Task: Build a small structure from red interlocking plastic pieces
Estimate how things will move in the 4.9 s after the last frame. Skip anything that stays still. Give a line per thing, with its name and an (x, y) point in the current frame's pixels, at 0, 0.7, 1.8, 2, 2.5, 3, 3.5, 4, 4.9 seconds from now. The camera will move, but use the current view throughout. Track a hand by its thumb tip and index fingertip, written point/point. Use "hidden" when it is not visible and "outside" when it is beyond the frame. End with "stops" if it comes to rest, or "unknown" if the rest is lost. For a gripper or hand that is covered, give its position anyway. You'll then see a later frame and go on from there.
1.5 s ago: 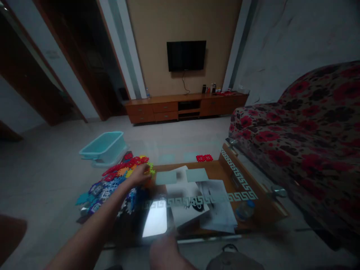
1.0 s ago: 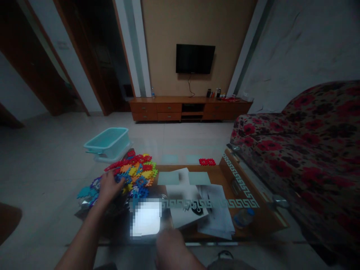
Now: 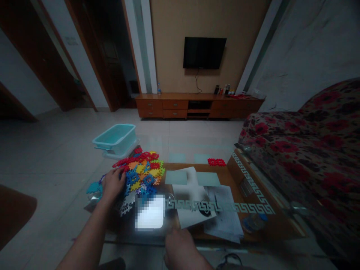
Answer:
red square interlocking piece: hidden (124, 172) (179, 190) (181, 188) (180, 188) (183, 187) (182, 193) (183, 189) (177, 191)
red toothed interlocking piece: hidden hidden hidden hidden hidden (145, 176) (165, 185) (173, 184) (176, 187)
left hand: (124, 172)/(124, 169) (130, 171)/(129, 168) (172, 182)/(173, 181) (161, 175)/(161, 170) (156, 178)/(155, 171) (152, 176)/(150, 176) (170, 185)/(166, 187) (166, 183)/(171, 183) (175, 197)/(176, 188)
right hand: (169, 257)/(167, 245) (169, 260)/(168, 246) (183, 192)/(179, 189) (186, 189)/(182, 187) (185, 189)/(181, 188) (186, 187)/(186, 187) (181, 192)/(183, 188) (182, 187)/(185, 185) (181, 188)/(177, 189)

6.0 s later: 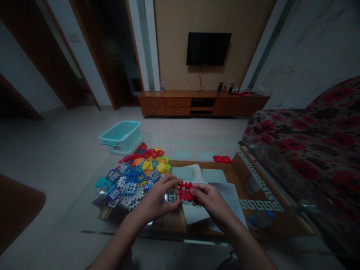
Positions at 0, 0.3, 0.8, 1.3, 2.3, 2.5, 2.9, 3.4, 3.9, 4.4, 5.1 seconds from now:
red square interlocking piece: (186, 191) (186, 192) (182, 191) (184, 191) (186, 201) (184, 191) (183, 188) (184, 190) (184, 191) (184, 193) (182, 194)
red toothed interlocking piece: (186, 192) (186, 193) (182, 192) (184, 192) (184, 201) (183, 191) (181, 188) (183, 190) (183, 191) (182, 193) (181, 194)
left hand: (180, 200)/(185, 183) (179, 201)/(185, 185) (178, 202)/(182, 187) (181, 204)/(182, 188) (183, 218)/(186, 201) (185, 204)/(184, 200) (185, 196)/(182, 202) (187, 202)/(184, 206) (186, 202)/(184, 206) (187, 205)/(184, 209) (184, 205)/(181, 204)
right hand: (188, 189)/(184, 189) (189, 189)/(184, 190) (191, 191)/(189, 182) (192, 195)/(189, 184) (189, 200)/(186, 194) (190, 193)/(187, 181) (186, 203)/(182, 181) (187, 203)/(182, 186) (188, 203)/(182, 186) (188, 206)/(181, 188) (187, 207)/(181, 186)

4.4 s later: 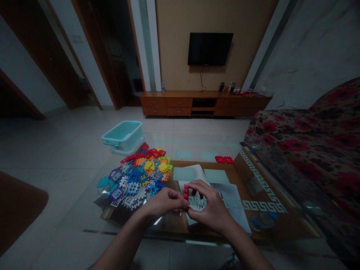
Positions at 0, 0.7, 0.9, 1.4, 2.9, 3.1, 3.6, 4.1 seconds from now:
red square interlocking piece: (187, 194) (185, 194) (179, 196) (183, 201) (187, 200) (187, 200) (185, 199) (183, 199)
red toothed interlocking piece: (185, 194) (184, 194) (179, 196) (183, 202) (187, 200) (187, 200) (185, 200) (183, 200)
left hand: (190, 205)/(187, 209) (186, 206)/(184, 204) (178, 207)/(178, 199) (178, 211)/(181, 198) (180, 208)/(183, 199) (179, 208)/(183, 200) (178, 207)/(183, 199) (176, 204)/(177, 197)
right hand: (191, 207)/(184, 189) (190, 207)/(184, 186) (195, 200)/(188, 185) (194, 206)/(188, 197) (197, 203)/(192, 197) (197, 203)/(191, 197) (195, 203)/(190, 195) (193, 202)/(194, 201)

